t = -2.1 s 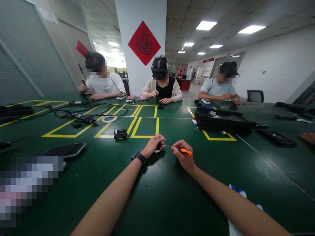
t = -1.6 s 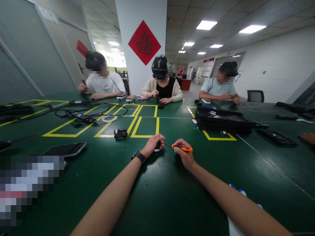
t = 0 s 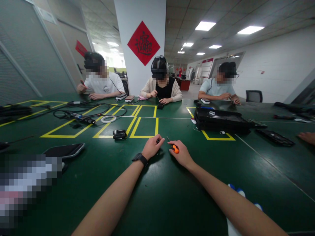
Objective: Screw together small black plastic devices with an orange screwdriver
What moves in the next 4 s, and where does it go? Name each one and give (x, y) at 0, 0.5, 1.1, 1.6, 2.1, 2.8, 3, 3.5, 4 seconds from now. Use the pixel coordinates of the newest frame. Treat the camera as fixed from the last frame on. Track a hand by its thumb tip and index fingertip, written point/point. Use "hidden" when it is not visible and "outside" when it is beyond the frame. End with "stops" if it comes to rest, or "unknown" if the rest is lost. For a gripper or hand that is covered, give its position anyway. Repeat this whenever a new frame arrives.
small black plastic device: (158, 141) (170, 140) (184, 139) (188, 140) (209, 142) (246, 144) stops
left hand: (164, 139)/(162, 143) (170, 141)/(170, 132) (160, 156)/(156, 154) (158, 155)/(152, 154) (160, 150)/(156, 151) (165, 145)/(163, 146) (169, 146)/(168, 144) (174, 152)/(171, 148) (178, 155)/(175, 160)
right hand: (171, 150)/(169, 144) (165, 153)/(164, 143) (182, 139)/(184, 137) (186, 142)/(186, 137) unknown

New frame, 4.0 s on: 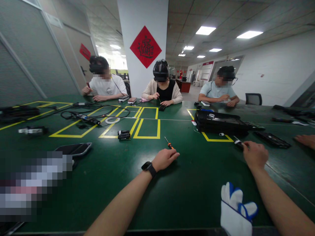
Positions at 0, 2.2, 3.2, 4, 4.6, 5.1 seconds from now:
orange and black screwdriver: (170, 146) (170, 146) (170, 146) (173, 147) (179, 135) (170, 139)
small black plastic device: (124, 137) (124, 137) (124, 137) (123, 135) (159, 137) (160, 139)
left hand: (179, 154)/(176, 159) (179, 155)/(177, 160) (173, 148)/(170, 153) (132, 135)/(117, 136) (164, 140)/(158, 133) (168, 143)/(161, 135)

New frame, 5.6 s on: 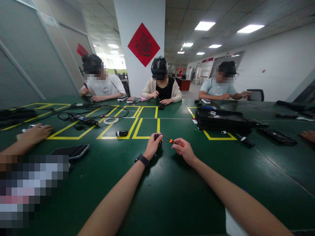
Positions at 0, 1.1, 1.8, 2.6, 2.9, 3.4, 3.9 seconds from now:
left hand: (162, 136)/(160, 135) (161, 138)/(162, 137) (163, 139)/(161, 140) (161, 141)/(161, 139) (161, 141)/(161, 139) (165, 142)/(162, 141) (164, 142)/(162, 140)

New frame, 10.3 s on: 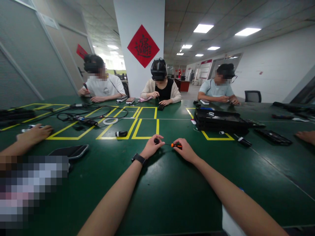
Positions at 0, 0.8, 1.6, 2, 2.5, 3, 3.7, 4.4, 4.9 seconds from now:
left hand: (164, 142)/(163, 138) (164, 142)/(163, 138) (164, 144)/(163, 141) (165, 144)/(162, 140) (165, 144)/(163, 140) (165, 145)/(163, 142) (165, 145)/(162, 142) (166, 145)/(163, 141) (157, 135)/(163, 140)

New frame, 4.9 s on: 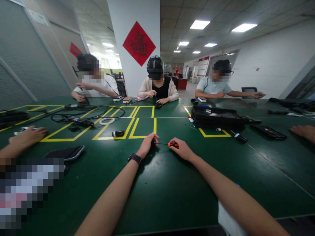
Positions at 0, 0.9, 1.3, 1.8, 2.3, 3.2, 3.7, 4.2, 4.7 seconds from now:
left hand: (154, 133)/(160, 138) (157, 135)/(160, 139) (157, 136)/(160, 139) (157, 136)/(160, 139) (159, 139)/(159, 140) (155, 134)/(160, 139) stops

